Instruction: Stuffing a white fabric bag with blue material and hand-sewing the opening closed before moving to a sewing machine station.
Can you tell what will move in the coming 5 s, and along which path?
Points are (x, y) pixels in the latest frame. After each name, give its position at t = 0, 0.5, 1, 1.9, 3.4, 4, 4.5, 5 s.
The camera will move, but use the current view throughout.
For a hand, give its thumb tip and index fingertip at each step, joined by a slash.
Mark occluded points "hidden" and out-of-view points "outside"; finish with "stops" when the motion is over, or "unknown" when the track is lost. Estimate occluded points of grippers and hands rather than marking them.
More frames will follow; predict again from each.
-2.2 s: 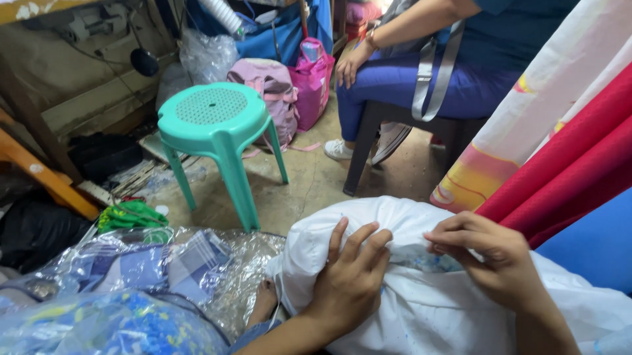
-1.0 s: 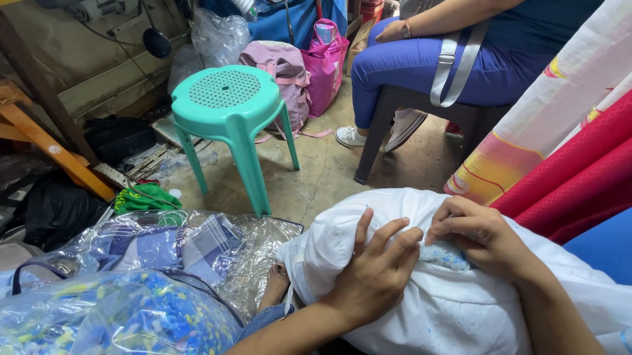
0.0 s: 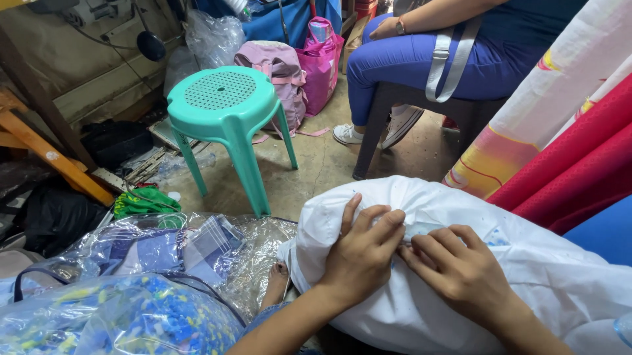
sewing needle with white thread: (401, 247) (463, 261) (440, 254) (418, 259) (397, 266) (374, 318) (407, 286) (441, 253)
left hand: (395, 232)/(400, 231) (393, 243)/(403, 243) (397, 248)/(406, 248) (404, 249)/(407, 253) (378, 236)/(389, 230) (381, 233)/(392, 232) (382, 235)/(394, 233) (384, 243)/(397, 240)
right hand: (414, 250)/(407, 247) (474, 265)/(477, 268) (446, 256)/(447, 259) (426, 263)/(429, 265) (413, 279)/(403, 275) (383, 343)/(375, 332) (382, 349)/(373, 349) (459, 266)/(459, 262)

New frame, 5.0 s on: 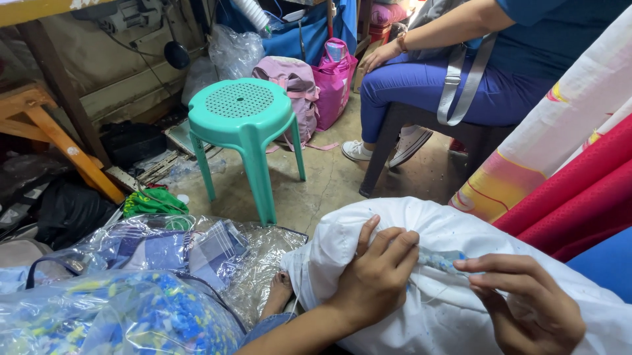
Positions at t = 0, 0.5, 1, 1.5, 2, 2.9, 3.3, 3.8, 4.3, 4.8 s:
white stuffed fabric bag: (439, 288) (442, 284) (445, 288) (443, 288) (444, 288) (437, 281) (449, 287) (455, 289) (461, 253) (440, 223)
sewing needle with white thread: (455, 268) (419, 238) (432, 239) (425, 245) (422, 245) (407, 257) (428, 329) (447, 257) (466, 179) (408, 166)
left hand: (398, 256)/(411, 254) (401, 252)/(410, 250) (403, 253)/(415, 253) (406, 252)/(415, 254) (406, 251)/(420, 246) (397, 244)/(408, 239) (396, 246)/(409, 244) (400, 250)/(414, 247) (420, 200)/(423, 202) (397, 157)/(394, 156)
right hand: (472, 283)/(473, 278) (455, 246)/(430, 245) (457, 233)/(438, 236) (445, 233)/(430, 243) (431, 244)/(423, 249) (419, 262)/(409, 257) (448, 352)/(428, 346) outside (485, 157)/(483, 166) (411, 160)/(417, 159)

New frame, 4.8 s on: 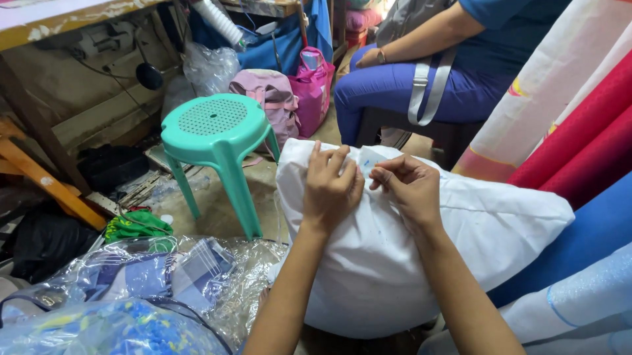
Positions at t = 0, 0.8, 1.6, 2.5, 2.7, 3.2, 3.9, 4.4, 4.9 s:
sewing needle with white thread: (368, 174) (370, 175) (358, 177) (356, 186) (354, 186) (355, 188) (358, 184) (364, 176) (380, 174)
left hand: (356, 166)/(353, 165) (366, 167)/(367, 160) (357, 173)/(354, 168) (346, 169)/(334, 153) (344, 171)/(330, 155) (345, 171)/(326, 157) (350, 174)/(332, 164) (359, 181)/(347, 172) (359, 188)/(368, 184)
right hand: (371, 168)/(376, 166) (373, 178)/(371, 170) (364, 183)/(363, 176) (364, 191)/(361, 185) (361, 191)/(357, 186) (363, 192)/(358, 188) (365, 189)/(361, 183) (367, 180)/(365, 171) (383, 174)/(384, 171)

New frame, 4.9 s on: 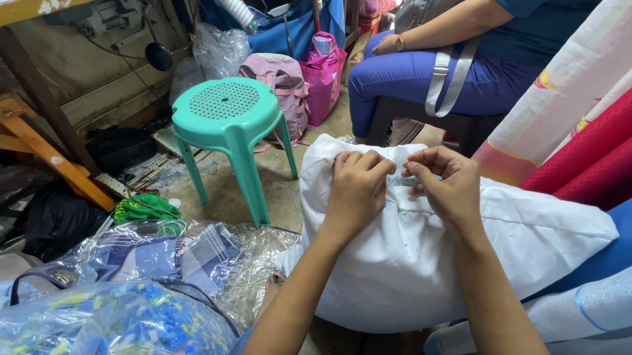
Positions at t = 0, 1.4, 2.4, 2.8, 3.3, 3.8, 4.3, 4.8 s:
sewing needle with white thread: (404, 164) (414, 161) (427, 153) (420, 157) (406, 168) (435, 171) (392, 184) (379, 180)
left hand: (380, 177)/(391, 173) (382, 180)/(378, 184) (379, 185)/(381, 187) (376, 179)/(373, 182) (371, 179)/(372, 179) (377, 185)/(380, 186) (362, 178)/(365, 181) (373, 162)/(374, 159)
right hand: (407, 163)/(409, 160) (417, 160)/(417, 159) (431, 151)/(430, 152) (424, 154)/(426, 156) (410, 164)/(413, 165) (446, 165)/(449, 164) (399, 179)/(399, 176) (381, 181)/(381, 181)

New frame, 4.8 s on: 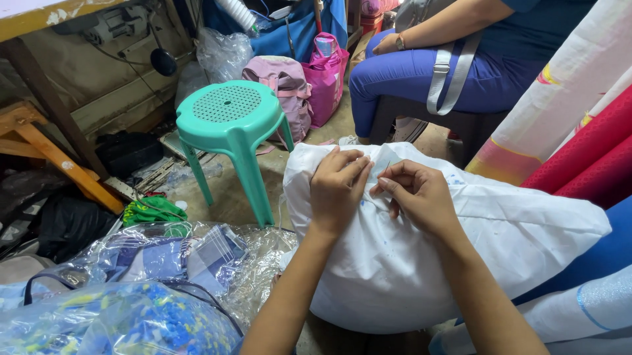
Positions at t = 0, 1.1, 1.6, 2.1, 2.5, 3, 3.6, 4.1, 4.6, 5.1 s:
sewing needle with white thread: (376, 180) (376, 178) (374, 179) (377, 174) (387, 162) (404, 166) stops
left hand: (370, 163)/(371, 159) (361, 166)/(357, 150) (362, 165)/(358, 153) (373, 177)/(359, 150) (372, 180)/(368, 166) (379, 184)/(381, 184) (377, 188)/(379, 184) stops
right hand: (379, 181)/(378, 181) (384, 182)/(380, 175) (383, 184)/(377, 177) (381, 177)/(379, 165) (390, 162)/(388, 160) (408, 162)/(410, 159) (409, 159)/(412, 158) (400, 165)/(408, 161) stops

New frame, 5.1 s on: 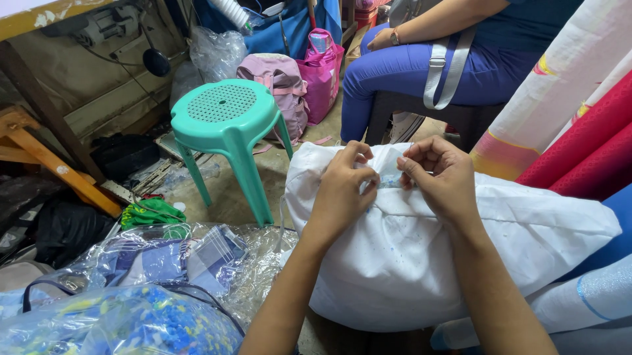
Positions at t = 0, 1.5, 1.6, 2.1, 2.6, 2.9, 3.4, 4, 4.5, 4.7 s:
sewing needle with white thread: (401, 161) (397, 171) (395, 174) (416, 168) (382, 182) (384, 169) (380, 168) (378, 181) stops
left hand: (372, 184)/(376, 184) (361, 179)/(363, 180) (363, 180)/(365, 181) (363, 193)/(385, 183) (368, 167)/(367, 172) (368, 170)/(378, 159) (370, 171)/(372, 168) (367, 174)/(359, 153) (366, 170)/(358, 158) (364, 172)/(358, 161)
right hand: (400, 157)/(406, 155) (399, 170)/(407, 169) (397, 173)/(404, 173) (420, 167)/(433, 163) (383, 184)/(386, 180) (386, 169)/(386, 168) (386, 169)/(386, 166) (386, 184)/(383, 179) stops

